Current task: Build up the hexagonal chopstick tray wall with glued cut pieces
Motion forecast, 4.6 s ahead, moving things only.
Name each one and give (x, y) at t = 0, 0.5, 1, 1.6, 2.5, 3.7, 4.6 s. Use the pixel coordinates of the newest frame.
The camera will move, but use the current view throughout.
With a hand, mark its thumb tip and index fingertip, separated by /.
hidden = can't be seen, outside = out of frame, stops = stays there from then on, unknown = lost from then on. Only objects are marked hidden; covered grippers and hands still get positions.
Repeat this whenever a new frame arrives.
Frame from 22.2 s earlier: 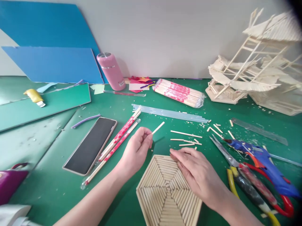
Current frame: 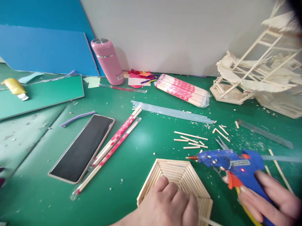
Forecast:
short cut chopstick piece: (210, 222) (189, 187) (173, 161) (168, 162) (168, 161) (175, 161) (175, 160)
left hand: (191, 200)/(189, 202) (161, 163)/(166, 166) (167, 163)/(168, 170) (159, 165)/(157, 165) (159, 164)/(157, 163) (158, 161)/(163, 162) (156, 160)/(163, 161)

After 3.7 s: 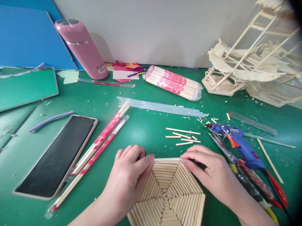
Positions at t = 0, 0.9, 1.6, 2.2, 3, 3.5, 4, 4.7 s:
left hand: (148, 162)/(154, 163) (146, 162)/(154, 162) (147, 165)/(149, 156) (146, 165)/(153, 164) (146, 165)/(151, 166) (144, 164)/(148, 157) (146, 164)/(153, 164) (146, 164)/(148, 162)
right hand: (187, 160)/(181, 161) (192, 154)/(185, 144) (181, 162)/(177, 162) stops

